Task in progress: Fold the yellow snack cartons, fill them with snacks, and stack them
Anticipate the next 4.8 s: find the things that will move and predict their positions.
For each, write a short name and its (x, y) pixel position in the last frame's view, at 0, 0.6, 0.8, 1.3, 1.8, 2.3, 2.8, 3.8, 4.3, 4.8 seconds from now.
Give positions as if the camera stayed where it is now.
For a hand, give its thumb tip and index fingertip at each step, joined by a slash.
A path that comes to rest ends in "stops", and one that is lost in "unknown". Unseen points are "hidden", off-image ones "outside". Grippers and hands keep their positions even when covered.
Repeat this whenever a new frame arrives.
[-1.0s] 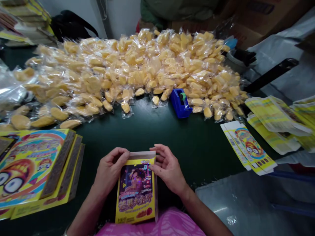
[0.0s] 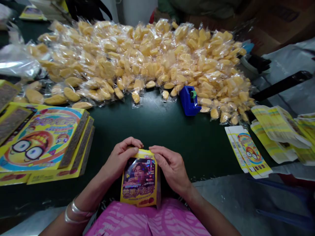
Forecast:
yellow printed snack carton: (140, 179) (143, 182) (144, 182) (143, 163) (150, 153) (151, 156) (151, 157) (162, 138) (170, 141) (165, 138)
left hand: (140, 147)/(139, 149) (137, 152)/(136, 151) (136, 155)/(139, 154) (141, 127)/(142, 128) (152, 127)/(147, 126) (151, 127)/(148, 127) (151, 128)/(148, 125) (166, 156)/(181, 165) (162, 154)/(171, 156) (159, 156)/(156, 150)
right hand: (155, 154)/(149, 152) (158, 159)/(155, 157) (160, 161)/(157, 159) (158, 131)/(158, 131) (206, 105)/(204, 108) (196, 95)/(195, 97) (195, 107)/(193, 108) (188, 150)/(185, 154) (182, 146)/(171, 146) (168, 139)/(184, 133)

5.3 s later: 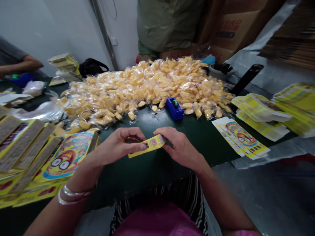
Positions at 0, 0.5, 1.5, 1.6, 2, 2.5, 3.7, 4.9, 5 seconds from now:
yellow printed snack carton: (146, 145) (158, 142) (171, 137) (169, 136) (171, 136) (171, 138) (172, 137) (172, 139) (178, 136)
wrapped yellow snack: (132, 115) (132, 115) (139, 112) (140, 113) (152, 132) (147, 142) hidden hidden hidden
wrapped yellow snack: (142, 104) (142, 104) (142, 104) (142, 104) (142, 104) (142, 104) (145, 114) hidden hidden
wrapped yellow snack: (155, 108) (155, 108) (155, 108) (155, 108) (155, 108) (155, 108) (148, 119) hidden hidden
left hand: (149, 149)/(144, 144) (138, 114)/(136, 115) (143, 114)/(140, 109) (145, 116)/(142, 112) (150, 135)/(152, 137) (150, 145)/(150, 135) (148, 122)/(150, 120) (171, 132)/(174, 135) (170, 130)/(173, 131)
right hand: (162, 145)/(153, 138) (170, 138)/(172, 138) (175, 145)/(171, 128) (176, 152)/(170, 131) (177, 147)/(176, 133) (178, 148)/(176, 133) (177, 148)/(176, 133) (174, 153)/(172, 134) (173, 147)/(169, 133)

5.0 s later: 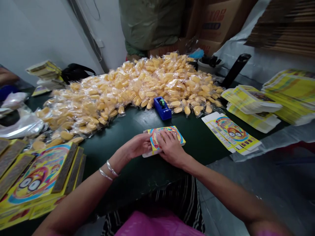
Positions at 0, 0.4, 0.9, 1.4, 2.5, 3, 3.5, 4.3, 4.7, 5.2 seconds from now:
yellow printed snack carton: (165, 139) (158, 136) (139, 158) (142, 203) (138, 221) (141, 218) (138, 216) (139, 156) stops
left hand: (154, 134)/(159, 134) (142, 143)/(140, 136) (128, 138)/(122, 136) (132, 181)/(131, 171) (135, 179)/(131, 183) (132, 185)/(135, 176) (129, 186)/(133, 182) (127, 139)/(130, 138) (128, 140)/(132, 139) (130, 139)/(133, 138)
right hand: (162, 150)/(156, 136) (153, 141)/(150, 132) (144, 150)/(146, 132) (151, 193)/(153, 174) (150, 183)/(153, 182) (156, 186)/(156, 188) (154, 187)/(152, 189) (165, 102)/(167, 106) (168, 109)/(166, 111) (167, 113)/(166, 114)

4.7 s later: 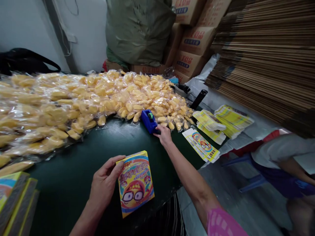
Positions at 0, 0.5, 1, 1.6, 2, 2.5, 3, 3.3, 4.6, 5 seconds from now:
yellow printed snack carton: (135, 183) (136, 181) (137, 182) (145, 157) (145, 159) (134, 154) (131, 163) (138, 185) hidden hidden
left hand: (125, 161)/(124, 158) (126, 159)/(124, 156) (131, 162)/(125, 157) (141, 166)/(145, 157) (145, 168)/(149, 159) (135, 162)/(130, 155) (130, 173)/(121, 161) (132, 181)/(125, 165) unknown
right hand: (158, 124)/(156, 126) (156, 128)/(155, 129) (156, 128)/(155, 129) (162, 158)/(162, 161) (153, 160)/(156, 165) (136, 153)/(141, 161) (145, 156)/(152, 150) (153, 193)/(145, 166) (53, 207)/(65, 188) unknown

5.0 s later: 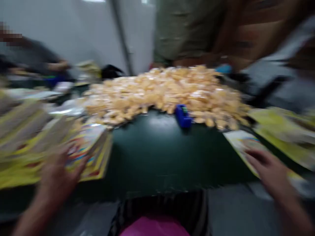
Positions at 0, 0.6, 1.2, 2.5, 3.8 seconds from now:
yellow printed snack carton: hidden (71, 148) (65, 157) (152, 147) (147, 143)
yellow printed snack carton: (91, 159) (91, 159) hidden (145, 156) (129, 154)

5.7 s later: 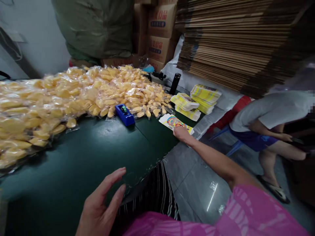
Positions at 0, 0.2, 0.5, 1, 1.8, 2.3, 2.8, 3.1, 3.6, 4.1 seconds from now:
yellow printed snack carton: (177, 124) (177, 125) (149, 145) (117, 165) (94, 168) (78, 175) (95, 200) (104, 207) (104, 198) (104, 201)
left hand: (123, 187)/(124, 173) (136, 175)/(136, 165) (139, 144)/(139, 141) (97, 162)/(89, 153) (90, 178)/(96, 177) (75, 172)/(75, 166) (89, 188)/(86, 179) (88, 187)/(90, 187) (93, 181)/(91, 182) (98, 179)/(95, 182)
right hand: (172, 132)/(174, 129) (174, 127)/(175, 124) (157, 152)/(156, 151) (127, 158)/(131, 161) (101, 170)/(95, 167) (101, 162)/(98, 161) (111, 181)/(112, 160) (115, 168)/(118, 169) (116, 162)/(118, 164) (113, 170)/(114, 168)

